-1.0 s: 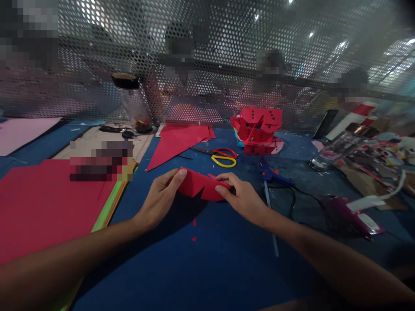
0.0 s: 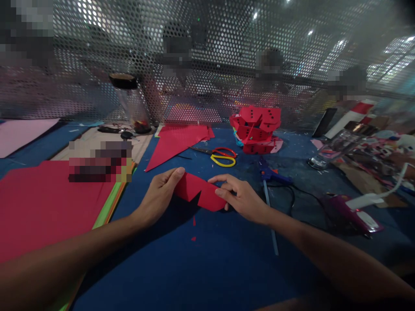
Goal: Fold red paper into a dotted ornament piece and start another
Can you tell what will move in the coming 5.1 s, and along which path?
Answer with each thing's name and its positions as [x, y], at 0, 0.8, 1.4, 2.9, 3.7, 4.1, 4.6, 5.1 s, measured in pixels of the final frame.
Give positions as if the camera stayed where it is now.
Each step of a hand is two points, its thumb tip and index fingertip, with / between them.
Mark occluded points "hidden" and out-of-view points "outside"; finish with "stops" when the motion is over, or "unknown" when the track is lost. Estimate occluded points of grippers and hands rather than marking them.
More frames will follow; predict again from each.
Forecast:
folded red paper cutout: [200, 190] [200, 185] [200, 182] [158, 177] [150, 182] stops
blue hot glue gun: [268, 173] [268, 173] [268, 173] [280, 171] [198, 188] [195, 190] stops
left hand: [188, 169]/[184, 186] [182, 166]/[184, 181] [192, 172]/[194, 179] [156, 170]/[155, 170] [144, 176]/[148, 177] [145, 177]/[148, 179] [146, 178]/[148, 182] [146, 178]/[148, 182]
right hand: [217, 190]/[209, 183] [219, 183]/[213, 177] [222, 180]/[214, 176] [273, 176]/[272, 168] [196, 200]/[204, 200] [195, 202]/[204, 204] [196, 203]/[206, 204] [196, 203]/[207, 203]

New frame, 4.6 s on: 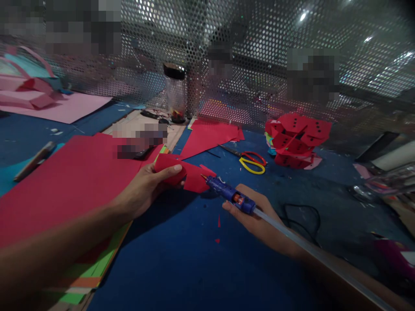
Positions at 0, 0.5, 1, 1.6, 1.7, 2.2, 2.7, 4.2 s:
folded red paper cutout: [185, 173] [185, 173] [185, 173] [185, 173] [184, 173] [178, 167] [165, 157] [175, 165]
blue hot glue gun: [230, 194] [229, 193] [229, 194] [231, 192] [233, 190] [242, 181] stops
left hand: [183, 167]/[183, 171] [183, 168]/[183, 172] [184, 168]/[183, 171] [183, 167]/[183, 171] [183, 168]/[183, 170] [177, 161]/[176, 161] [163, 149]/[157, 152] [174, 158]/[172, 159]
right hand: [226, 205]/[236, 208] [226, 204]/[236, 207] [226, 204]/[237, 207] [227, 203]/[235, 206] [227, 202]/[233, 205] [232, 195]/[231, 197] [234, 196]/[237, 200] [234, 197]/[235, 199]

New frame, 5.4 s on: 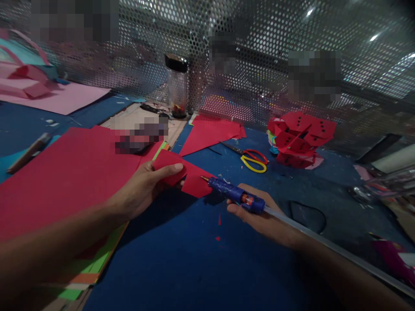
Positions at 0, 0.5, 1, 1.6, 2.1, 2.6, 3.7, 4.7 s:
folded red paper cutout: [185, 173] [185, 173] [184, 171] [184, 169] [184, 169] [184, 169] [183, 169] [167, 152]
blue hot glue gun: [235, 194] [234, 198] [234, 196] [233, 199] [233, 199] [232, 200] [232, 199] [243, 184]
left hand: [184, 167]/[182, 170] [183, 167]/[182, 171] [182, 165]/[180, 170] [181, 164]/[179, 167] [182, 165]/[180, 167] [181, 165]/[181, 166] [181, 165]/[180, 166] [166, 145]/[160, 148]
right hand: [229, 207]/[233, 206] [228, 209]/[235, 208] [229, 207]/[236, 206] [227, 209]/[239, 211] [226, 209]/[240, 212] [227, 209]/[241, 212] [227, 209]/[243, 212] [233, 199]/[234, 202]

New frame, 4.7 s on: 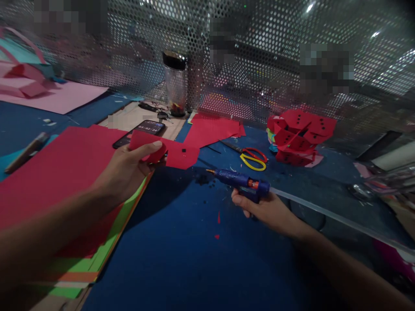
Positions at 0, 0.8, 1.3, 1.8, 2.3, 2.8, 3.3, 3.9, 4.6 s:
folded red paper cutout: [165, 150] [164, 150] [166, 152] [167, 153] [176, 162] [181, 167] stops
blue hot glue gun: [242, 182] [233, 187] [231, 187] [238, 184] [242, 186] [237, 195] [234, 196] [234, 196] [232, 200]
left hand: [164, 143]/[159, 147] [164, 143]/[157, 146] [166, 144]/[159, 148] [167, 145]/[162, 148] [175, 155]/[173, 157] [178, 161]/[178, 164] stops
right hand: [231, 197]/[233, 200] [231, 200]/[237, 206] [230, 199]/[235, 206] [231, 198]/[233, 201] [230, 201]/[232, 203] [227, 208]/[231, 207] [226, 209]/[232, 206] [227, 207]/[233, 206] [225, 212]/[234, 209]

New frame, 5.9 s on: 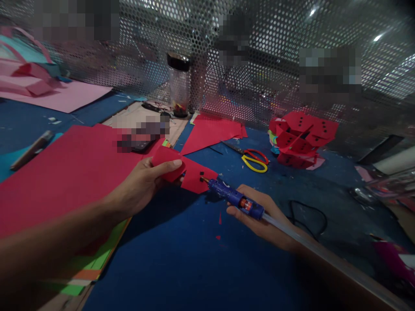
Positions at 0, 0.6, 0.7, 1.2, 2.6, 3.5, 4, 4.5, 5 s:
right hand: [229, 210]/[236, 209] [228, 211]/[236, 211] [227, 212]/[236, 211] [228, 211]/[236, 210] [229, 210]/[236, 211] [226, 211]/[240, 214] [226, 211]/[239, 214] [226, 212]/[243, 214] [227, 211]/[244, 214]

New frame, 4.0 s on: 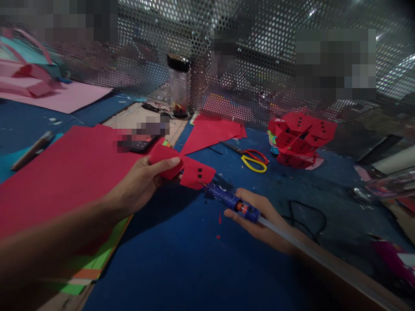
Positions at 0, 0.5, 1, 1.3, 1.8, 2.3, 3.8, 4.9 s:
folded red paper cutout: [182, 166] [182, 166] [182, 165] [182, 165] [180, 164] [168, 151] [176, 160] [187, 172]
blue hot glue gun: [232, 202] [232, 202] [232, 202] [235, 200] [240, 191] [246, 186] [241, 204] [240, 215]
left hand: [180, 161]/[179, 162] [180, 160]/[178, 161] [179, 161]/[179, 161] [180, 160]/[179, 161] [180, 156]/[177, 161] [166, 143]/[163, 145] [175, 152]/[171, 154] [185, 165]/[183, 166]
right hand: [225, 211]/[238, 214] [226, 211]/[242, 213] [226, 211]/[243, 214] [227, 211]/[242, 213] [230, 207]/[230, 205] [234, 205]/[235, 207] [235, 218]/[239, 217] [242, 224]/[237, 219]

